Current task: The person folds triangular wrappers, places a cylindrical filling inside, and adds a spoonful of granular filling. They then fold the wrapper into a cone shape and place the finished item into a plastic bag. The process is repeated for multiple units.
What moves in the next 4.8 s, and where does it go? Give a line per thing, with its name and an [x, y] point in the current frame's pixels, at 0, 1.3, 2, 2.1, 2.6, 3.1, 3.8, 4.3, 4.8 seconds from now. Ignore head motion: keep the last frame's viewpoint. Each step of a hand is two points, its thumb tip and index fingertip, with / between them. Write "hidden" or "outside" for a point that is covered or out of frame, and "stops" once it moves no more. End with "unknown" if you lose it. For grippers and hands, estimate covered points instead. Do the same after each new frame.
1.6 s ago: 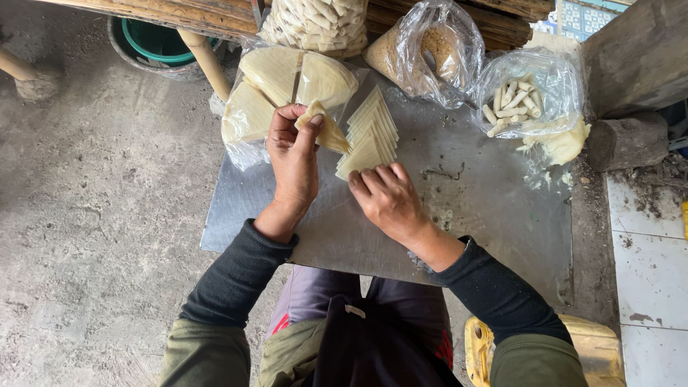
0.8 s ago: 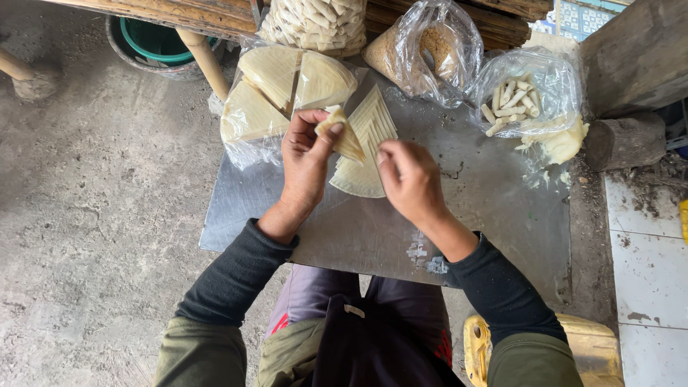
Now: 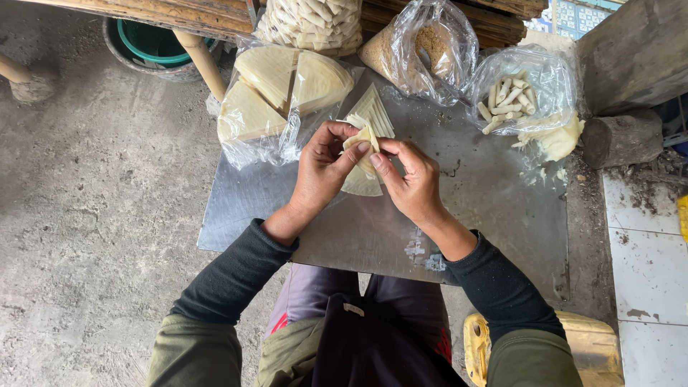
small stack of triangular wrappers: [363, 148] [358, 154] [324, 125] [323, 125] [323, 125] [325, 126] [365, 149] [365, 152] [367, 155]
thin triangular wrapper: hidden [376, 140] [371, 148] [367, 154] [355, 173] [355, 174] [359, 190] stops
left hand: [363, 149]/[357, 135] [357, 146]/[349, 137] [314, 113]/[303, 108] [313, 113]/[303, 109] [314, 114]/[303, 109] [317, 115]/[306, 108] [368, 152]/[361, 138] stops
right hand: [374, 155]/[379, 144] [390, 144]/[385, 144] [373, 159]/[371, 150] [365, 177]/[363, 167] [346, 201]/[345, 190] [344, 204]/[345, 192] [367, 168]/[376, 140] [372, 164]/[376, 142] [372, 163]/[382, 144]

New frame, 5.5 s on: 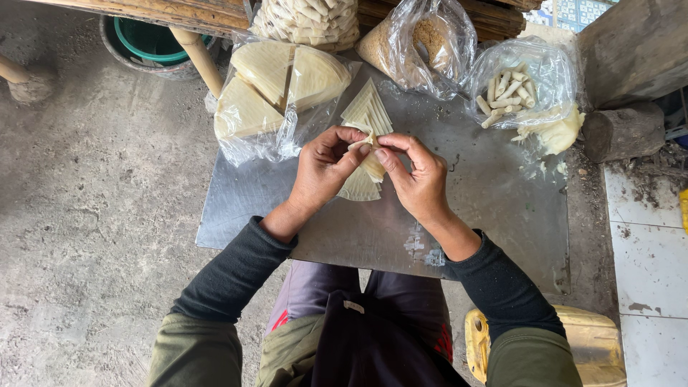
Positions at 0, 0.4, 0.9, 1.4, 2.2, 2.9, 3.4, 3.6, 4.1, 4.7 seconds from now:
small stack of triangular wrappers: [369, 156] [369, 156] [358, 140] [330, 119] [332, 122] [366, 150] [364, 151] [361, 150] [366, 154] [358, 149]
thin triangular wrapper: hidden [384, 144] [397, 132] [363, 160] [350, 173] [353, 190] stops
left hand: [364, 149]/[363, 140] [363, 148]/[363, 141] [343, 129]/[345, 125] [312, 107]/[313, 104] [317, 110]/[317, 106] [362, 149]/[361, 139] [368, 156]/[361, 139] [366, 157]/[359, 139] [366, 152]/[360, 136] [356, 140]/[348, 130]
right hand: [379, 151]/[384, 139] [391, 142]/[394, 138] [413, 126]/[412, 121] [359, 178]/[356, 167] [345, 199]/[344, 189] [369, 165]/[383, 141] [376, 159]/[383, 147] [370, 162]/[379, 147] [382, 156]/[384, 148] [409, 130]/[410, 125]

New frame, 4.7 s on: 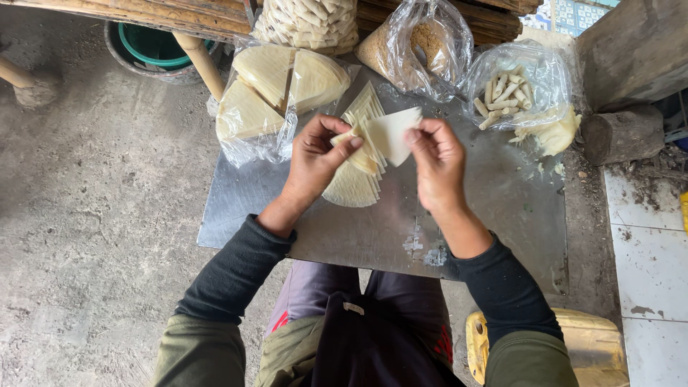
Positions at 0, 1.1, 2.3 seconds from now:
small stack of triangular wrappers: [358, 151] [329, 124] [367, 157]
thin triangular wrapper: [393, 133] [351, 184] [348, 198]
left hand: [356, 142]/[348, 132] [320, 112]/[309, 107] [369, 156]/[361, 142]
right hand: [408, 132]/[409, 127] [344, 212]/[339, 198] [384, 158]/[385, 151]

